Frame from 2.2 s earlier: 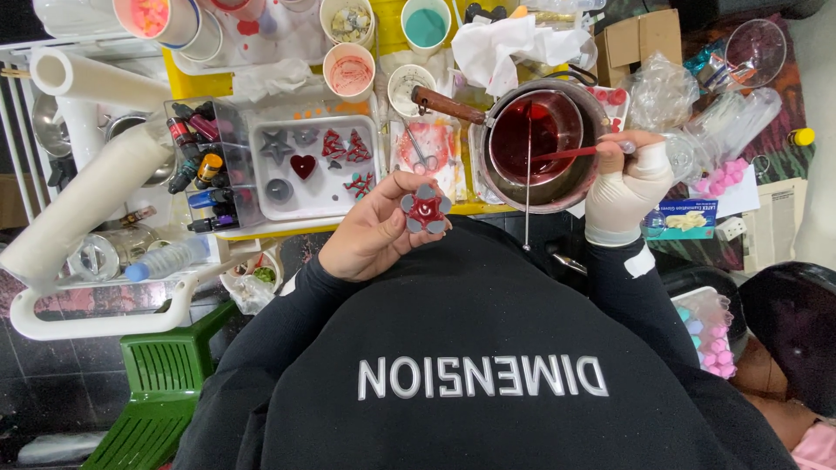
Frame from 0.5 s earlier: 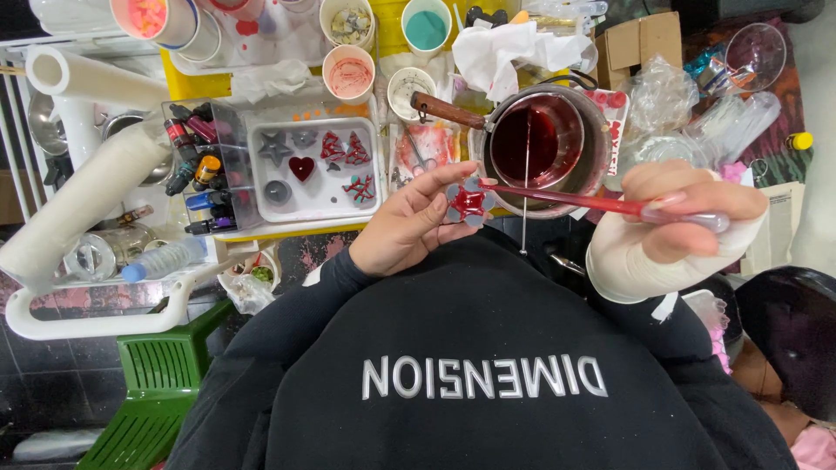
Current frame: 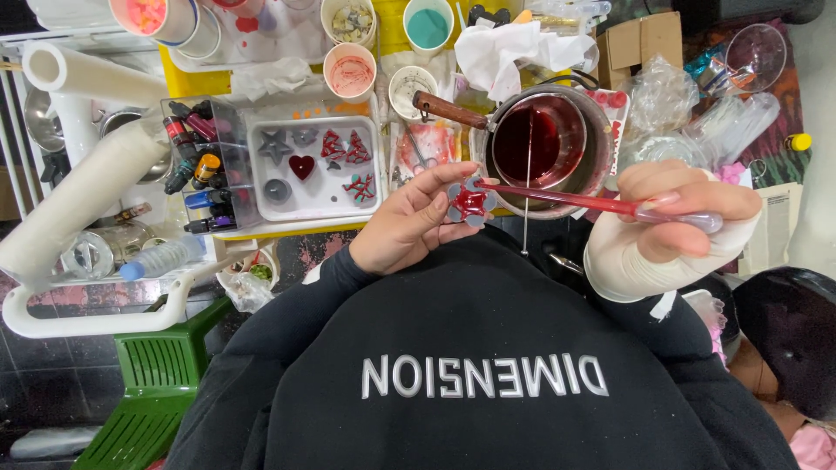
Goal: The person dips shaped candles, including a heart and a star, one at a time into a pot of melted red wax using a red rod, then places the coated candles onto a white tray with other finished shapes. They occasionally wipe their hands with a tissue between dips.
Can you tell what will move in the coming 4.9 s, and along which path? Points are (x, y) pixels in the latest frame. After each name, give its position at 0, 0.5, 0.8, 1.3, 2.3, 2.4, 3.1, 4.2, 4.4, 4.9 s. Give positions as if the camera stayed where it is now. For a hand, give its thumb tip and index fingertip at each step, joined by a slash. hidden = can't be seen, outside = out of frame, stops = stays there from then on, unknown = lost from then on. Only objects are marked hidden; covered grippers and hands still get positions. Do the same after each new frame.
red plastic pipette: (601, 204) (620, 222) (614, 217) (610, 217) (599, 226) (598, 227) (581, 224) (580, 223) (582, 208) (580, 206)
right hand: (682, 253)/(678, 200) (714, 272)/(696, 221) (707, 263)/(687, 217) (704, 264)/(685, 215) (686, 270)/(673, 224) (685, 268)/(673, 223) (665, 271)/(649, 220) (662, 270)/(642, 219) (658, 251)/(654, 206) (656, 253)/(649, 206)

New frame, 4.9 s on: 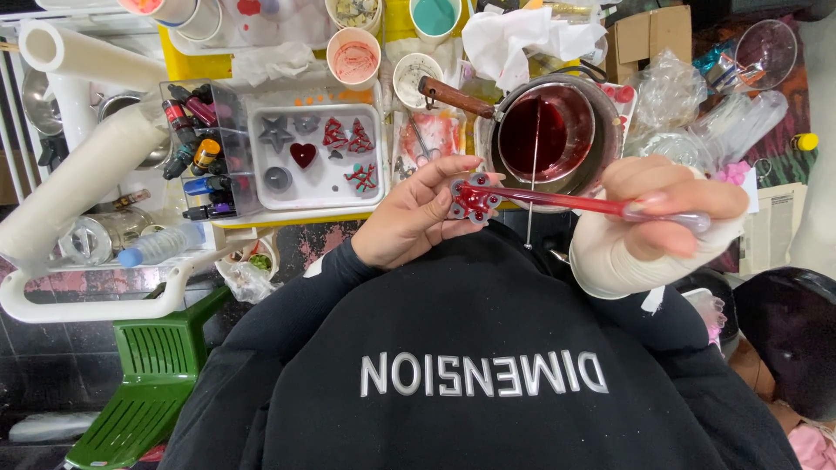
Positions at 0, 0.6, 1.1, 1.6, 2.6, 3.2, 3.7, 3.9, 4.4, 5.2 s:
red plastic pipette: (590, 204) (718, 167) (659, 163) (634, 153) (621, 149) (617, 153) (616, 151) (616, 152) (619, 155) (614, 151)
gray and red snowflake-shaped mold: (473, 198) (449, 204) (428, 195) (349, 192) (316, 186) (313, 190) (314, 190) (317, 185) (320, 181) (324, 185)
small round gray mold: (277, 179) (277, 179) (277, 179) (277, 179) (277, 179) (277, 179) (277, 179) (277, 179) (277, 179) (308, 179)
left hand: (448, 187)/(477, 160) (435, 221)/(453, 167) (420, 214)/(426, 172) (354, 211)/(335, 179) (322, 201)/(303, 178) (325, 204)/(296, 163) (325, 201)/(307, 176) (329, 199)/(308, 171) (331, 196)/(306, 170) (277, 188)/(266, 174)
right hand: (668, 252)/(661, 204) outside/(808, 182) (737, 164)/(711, 163) (725, 142)/(693, 150) (701, 128)/(685, 138) (696, 132)/(678, 144) (690, 137)/(671, 144) stops

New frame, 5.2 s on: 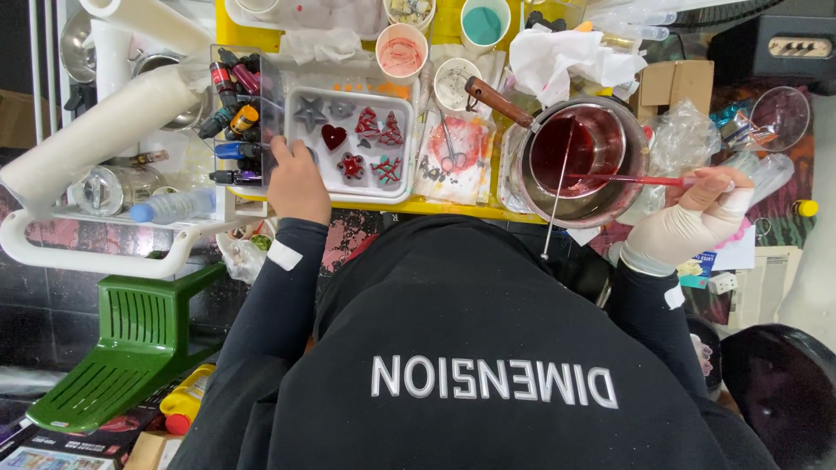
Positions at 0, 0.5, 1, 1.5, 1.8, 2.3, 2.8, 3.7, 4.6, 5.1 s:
red plastic pipette: (647, 180) (644, 182) (646, 181) (713, 195) (691, 216) (671, 220) (674, 214) (673, 224) (618, 180) (617, 178)
small round gray mold: (341, 160) (377, 164) (496, 192) (549, 192) (553, 199) (540, 198) (540, 207) (539, 206) (529, 199) (526, 197)
left hand: (307, 166)/(299, 151) (392, 181)/(384, 145) (499, 211)/(508, 171) (549, 216)/(550, 174) (548, 224)/(553, 177) (536, 224)/(541, 175) (536, 233)/(545, 184) (535, 231)/(541, 184) (530, 223)/(530, 179) (526, 222)/(527, 178)
right hand: (722, 177)/(697, 181) (712, 181)/(691, 181) (713, 173)/(691, 176) (835, 217)/(795, 207) (815, 246)/(761, 221) (768, 249)/(734, 222) (756, 248)/(734, 219) (728, 246)/(741, 229) (645, 166)/(650, 177) (632, 163)/(646, 170)

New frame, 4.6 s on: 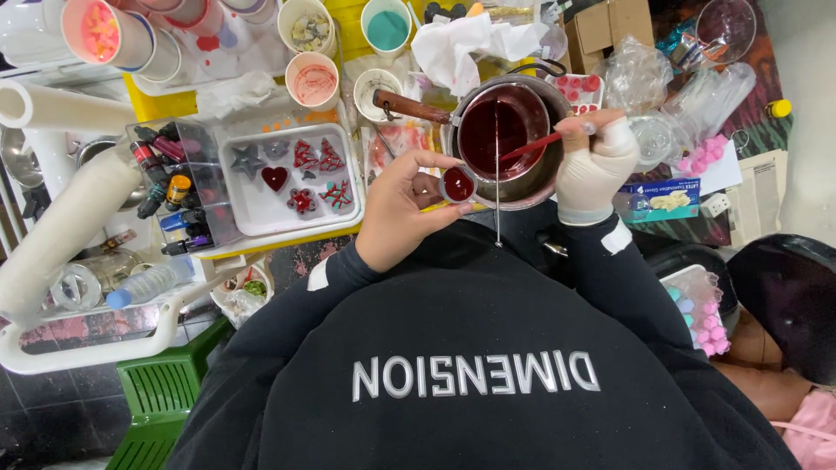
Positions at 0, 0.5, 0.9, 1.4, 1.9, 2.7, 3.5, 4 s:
red plastic pipette: (547, 140) (545, 138) (551, 134) (582, 131) (631, 126) (578, 191) (570, 188) (571, 200)
small round gray mold: (457, 184) (453, 183) (457, 184) (462, 184) (473, 170) (468, 180) stops
left hand: (466, 208)/(454, 164) (461, 208)/(450, 164) (464, 208)/(453, 164) (470, 209)/(459, 165) (481, 197)/(469, 155) (475, 204)/(465, 160) stops
right hand: (567, 120)/(578, 128) (553, 120)/(570, 123) (561, 123)/(576, 117) (614, 121)/(620, 118) (699, 116)/(684, 115) (622, 219)/(637, 183) (599, 220)/(619, 185) (595, 232)/(622, 195)

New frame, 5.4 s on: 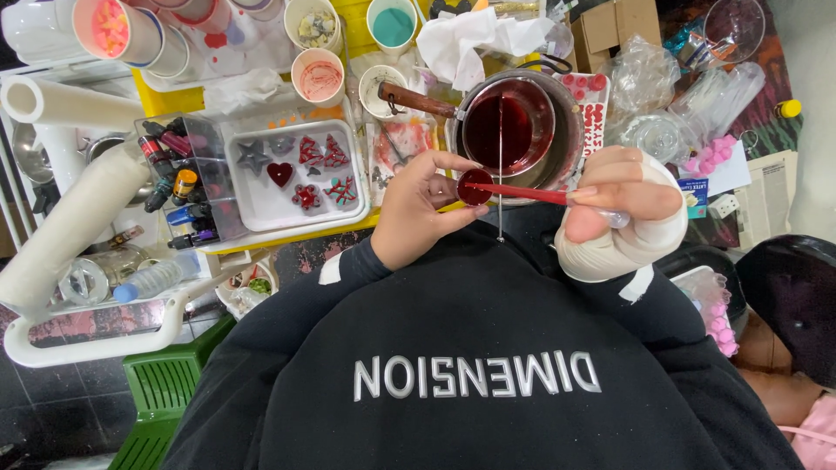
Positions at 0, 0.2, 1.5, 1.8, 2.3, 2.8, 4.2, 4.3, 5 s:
red plastic pipette: (549, 197) (559, 198) (554, 145) (555, 145) (574, 143) (613, 194) (571, 181) (576, 185) (561, 180)
left hand: (479, 209)/(470, 165) (481, 211)/(470, 167) (470, 208)/(461, 165) (473, 208)/(462, 167) (475, 207)/(462, 164) (472, 205)/(459, 164) (470, 205)/(456, 162) stops
right hand: (556, 231)/(596, 193) (604, 214)/(629, 185) (567, 133)/(583, 137) (569, 134)/(586, 131) (600, 138)/(612, 129) (697, 221)/(677, 190) (627, 204)/(630, 182) (629, 208)/(635, 182) (612, 200)/(620, 181)

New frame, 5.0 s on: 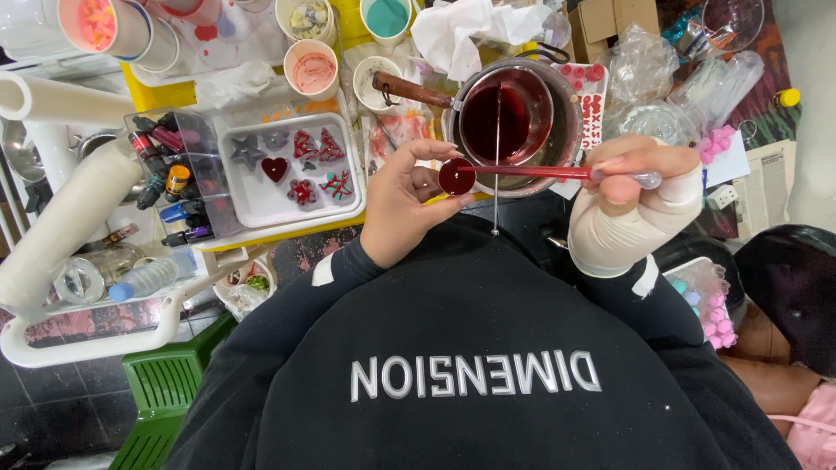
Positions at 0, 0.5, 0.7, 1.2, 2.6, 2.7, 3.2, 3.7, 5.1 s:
red plastic pipette: (559, 172) (557, 171) (563, 175) (562, 175) (629, 147) (609, 139) (573, 140) (574, 133) (558, 135)
small round gray mold: (457, 176) (455, 176) (455, 174) (456, 175) (455, 176) (454, 177) (451, 177) (442, 179) (265, 203)
left hand: (466, 199)/(450, 150) (466, 200)/(450, 149) (465, 201)/(449, 148) (466, 200)/(452, 147) (464, 200)/(453, 149) (464, 200)/(452, 149) (461, 200)/(452, 154) (453, 202)/(441, 158) (285, 210)/(256, 188)
right hand: (611, 192)/(618, 172) (606, 196)/(622, 167) (610, 200)/(625, 171) (612, 199)/(626, 170) (706, 145)/(697, 142) (666, 129)/(667, 134) (596, 127)/(613, 134) (607, 131)/(617, 130) (591, 128)/(599, 126)

